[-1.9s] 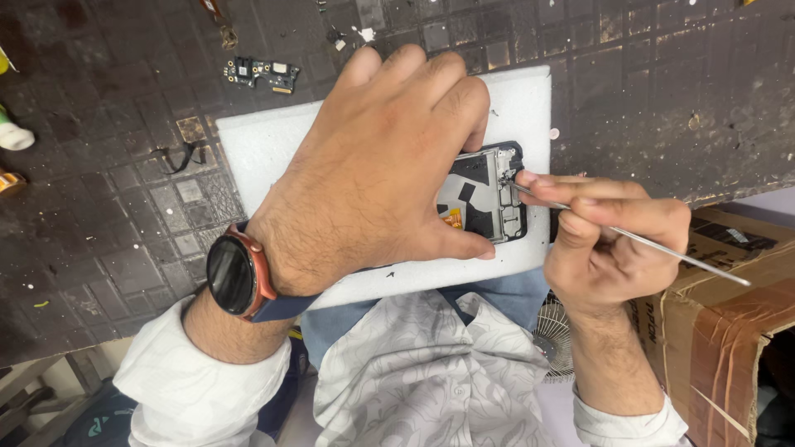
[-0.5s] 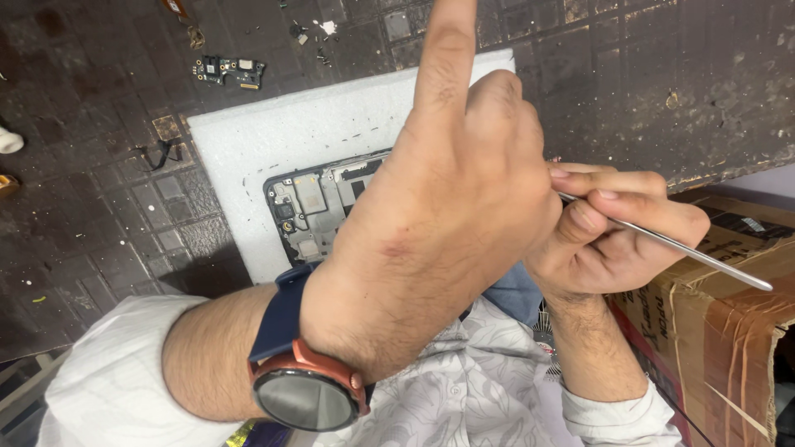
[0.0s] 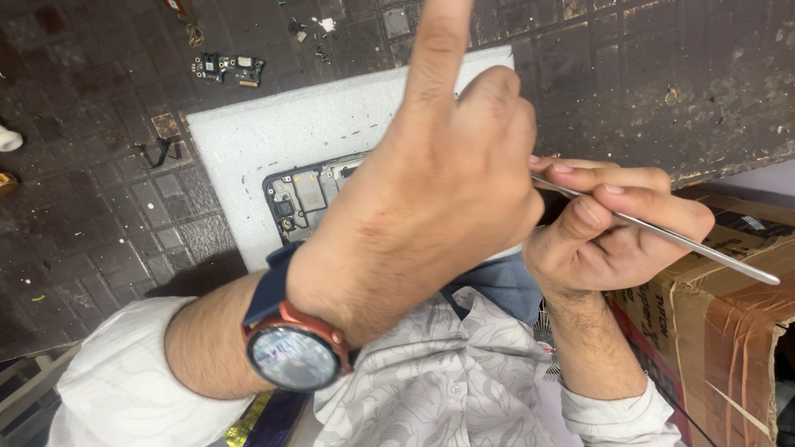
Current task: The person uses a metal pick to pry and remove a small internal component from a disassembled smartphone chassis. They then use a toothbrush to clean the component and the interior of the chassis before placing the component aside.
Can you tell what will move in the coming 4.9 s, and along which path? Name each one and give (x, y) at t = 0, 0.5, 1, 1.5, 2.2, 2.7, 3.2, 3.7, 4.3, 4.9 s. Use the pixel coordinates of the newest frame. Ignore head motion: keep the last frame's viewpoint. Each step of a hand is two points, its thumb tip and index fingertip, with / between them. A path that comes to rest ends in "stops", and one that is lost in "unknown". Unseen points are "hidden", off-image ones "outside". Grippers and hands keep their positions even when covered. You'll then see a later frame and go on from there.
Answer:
long thin metal pick: (648, 226) (621, 220) (617, 220) (601, 228) (555, 250) (558, 258) (540, 258) (552, 256) (572, 251) (572, 248)
left hand: (442, 152)/(418, 156) (466, 146)/(451, 146) (463, 153)/(453, 141) (468, 145)/(456, 137) (460, 147)/(449, 143) (468, 153)/(455, 143) (473, 156)/(453, 147) (457, 149)/(449, 148) (452, 153)/(445, 147) (467, 175)/(463, 151)
right hand: (594, 201)/(622, 185) (562, 182)/(624, 187) (556, 187)/(616, 187) (541, 188)/(588, 193) (504, 206)/(545, 213) (503, 210)/(542, 221) (490, 211)/(540, 234) (504, 224)/(544, 226) (522, 214)/(552, 211) (520, 212)/(547, 213)

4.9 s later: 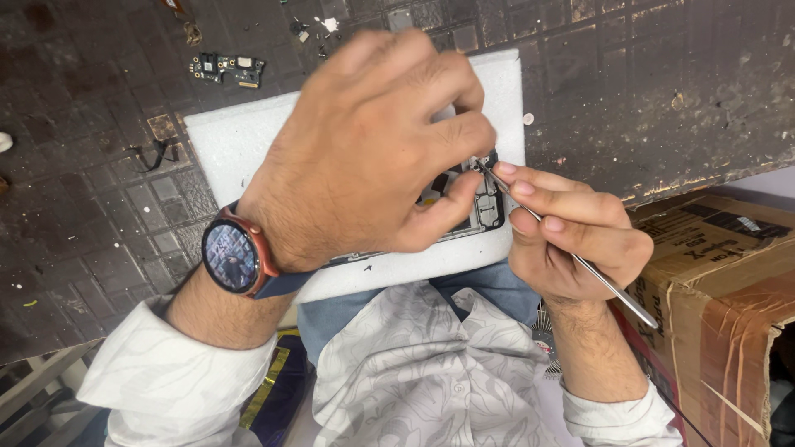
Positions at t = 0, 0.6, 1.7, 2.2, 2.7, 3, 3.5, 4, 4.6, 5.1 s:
long thin metal pick: (568, 247) (583, 247) (604, 241) (600, 236) (594, 236) (593, 234) (603, 230) (600, 159) (586, 133) (569, 84)
left hand: (465, 175)/(461, 152) (474, 174)/(460, 160) (473, 145)/(441, 160) (458, 143)/(440, 154) (456, 159)/(451, 145) (462, 146)/(451, 132) (411, 135)/(397, 145) (435, 146)/(411, 116) (460, 222)/(429, 121) (455, 226)/(425, 133)
right hand: (517, 212)/(543, 213) (539, 214)/(573, 205) (554, 196)/(597, 201) (558, 201)/(602, 200) (550, 206)/(584, 192) (549, 207)/(598, 199) (555, 201)/(604, 193) (560, 158)/(584, 150) (515, 143)/(531, 138) (496, 111)/(508, 119)

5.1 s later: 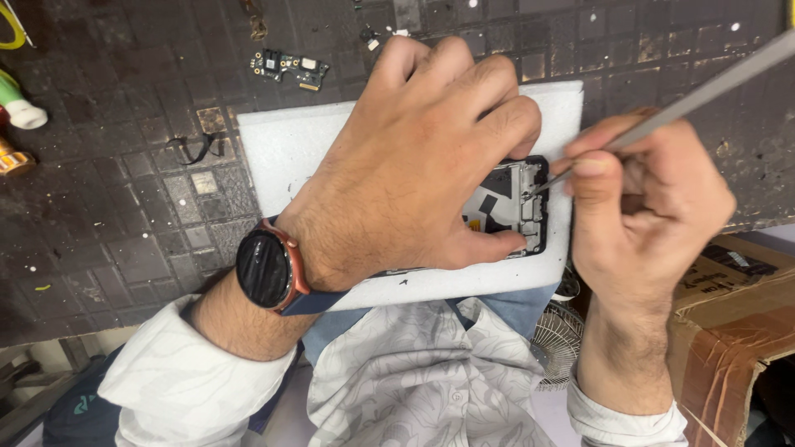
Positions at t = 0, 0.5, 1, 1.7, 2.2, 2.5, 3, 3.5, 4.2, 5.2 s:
long thin metal pick: (661, 119) (661, 128) (657, 103) (650, 98) (673, 112) (651, 104) (660, 115) (659, 117) (695, 126) (678, 138)
left hand: (517, 241)/(512, 148) (518, 241)/(514, 153) (519, 245)/(520, 154) (521, 245)/(523, 154) (518, 244)/(521, 153) (520, 243)/(527, 150) (516, 241)/(517, 154) (519, 243)/(525, 156) stops
right hand: (584, 136)/(584, 143) (608, 144)/(596, 150) (589, 145)/(582, 152) (588, 140)/(586, 143) (600, 148)/(595, 149) (582, 151)/(580, 146) (585, 155)/(585, 154) (577, 162)/(576, 159) (619, 153)/(625, 146) (579, 164)/(584, 160)

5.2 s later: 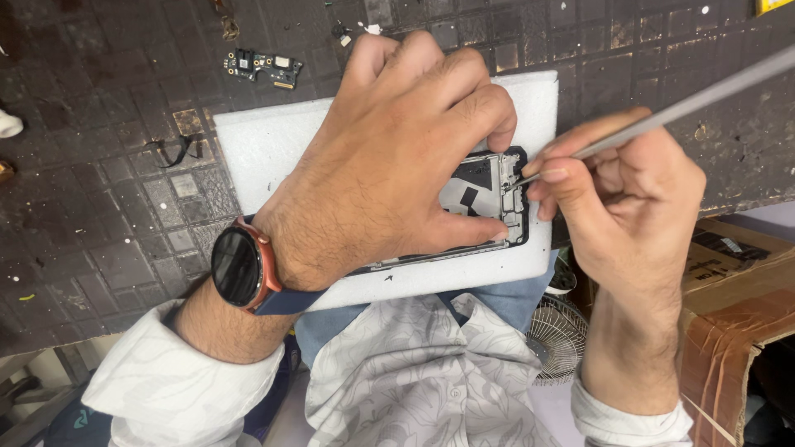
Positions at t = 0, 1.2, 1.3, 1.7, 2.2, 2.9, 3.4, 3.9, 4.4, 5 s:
long thin metal pick: (653, 120) (653, 143) (651, 142) (649, 110) (640, 158) (649, 208) (649, 230) (677, 208) (688, 207) (694, 209)
left hand: (503, 243)/(495, 150) (503, 247)/(497, 149) (500, 248)/(497, 149) (502, 245)/(496, 151) (502, 242)/(493, 150) (501, 245)/(495, 149) (503, 244)/(498, 147) (511, 207)/(503, 183) (533, 181)/(494, 192) (491, 182)/(469, 210)
right hand: (556, 152)/(561, 148) (565, 162)/(566, 159) (556, 163)/(560, 159) (543, 164)/(547, 155) (547, 180)/(548, 175) (530, 187)/(554, 183) (529, 184)/(554, 188) (597, 182)/(615, 168) (593, 167)/(606, 168) (600, 167)/(611, 165)

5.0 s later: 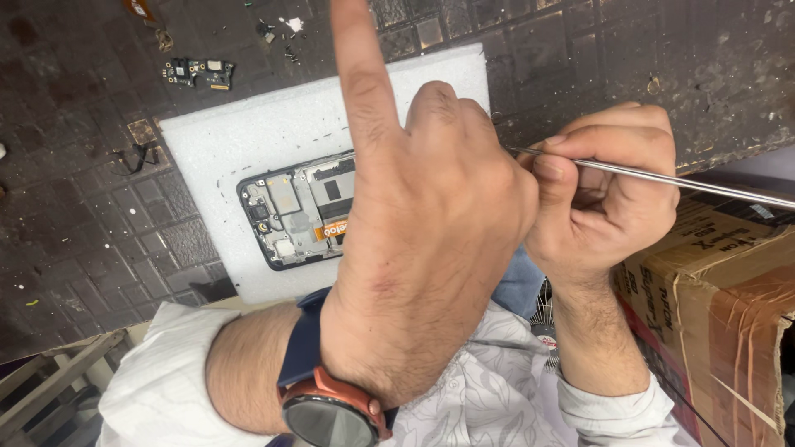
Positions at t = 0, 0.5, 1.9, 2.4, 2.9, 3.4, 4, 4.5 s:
long thin metal pick: (653, 176) (655, 175) (605, 178) (595, 173) (603, 156) (604, 171) (601, 176) (607, 150)
left hand: (432, 166)/(411, 198) (436, 164)/(418, 171) (435, 146)/(412, 140) (427, 149)/(409, 135) (433, 145)/(409, 136) (432, 147)/(412, 140) (431, 145)/(411, 138) (429, 152)/(416, 141)
right hand: (547, 140)/(565, 136) (552, 147)/(571, 131) (466, 169)/(485, 162) (462, 164)/(481, 159) (460, 159)/(478, 151) (456, 169)/(474, 159) (461, 169)/(478, 154) (521, 151)/(555, 124)

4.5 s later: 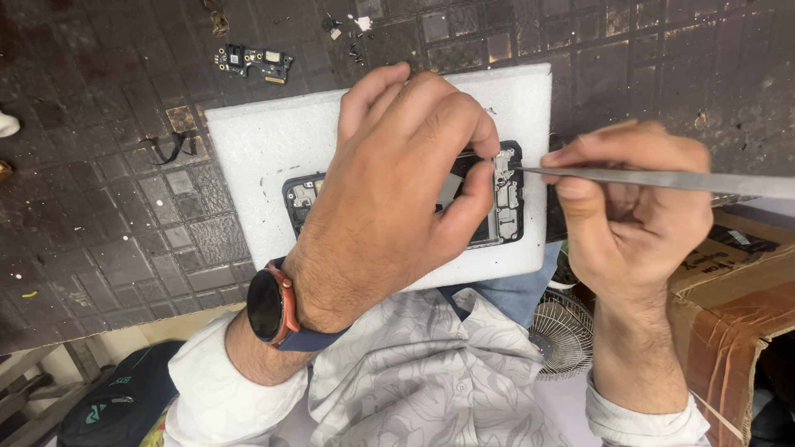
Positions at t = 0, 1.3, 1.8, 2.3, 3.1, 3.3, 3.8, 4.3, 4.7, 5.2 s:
long thin metal pick: (658, 179) (653, 189) (654, 188) (650, 199) (648, 198) (651, 195) (648, 200) (644, 211) (643, 218) (644, 218)
left hand: (482, 165)/(476, 154) (472, 179)/(486, 154) stops
right hand: (571, 172)/(604, 148) (534, 170)/(559, 162) (535, 170)/(556, 168) (536, 181)/(562, 174) (531, 179)/(559, 173) (525, 181)/(548, 177) (525, 179)/(556, 176) (532, 174)/(560, 171) (528, 176)/(557, 174) (543, 174)/(571, 172)

